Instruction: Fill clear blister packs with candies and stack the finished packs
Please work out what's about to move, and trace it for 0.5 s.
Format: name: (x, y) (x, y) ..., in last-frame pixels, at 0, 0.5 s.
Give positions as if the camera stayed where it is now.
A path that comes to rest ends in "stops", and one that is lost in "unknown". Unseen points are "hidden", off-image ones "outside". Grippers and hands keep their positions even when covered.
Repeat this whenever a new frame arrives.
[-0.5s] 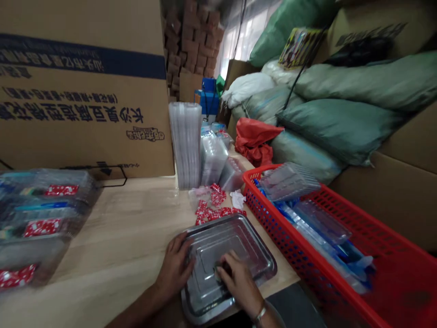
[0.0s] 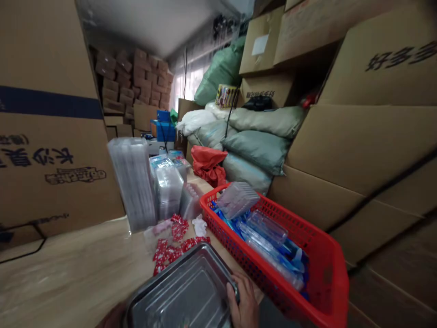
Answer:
rectangular metal tray: (183, 299) (186, 309)

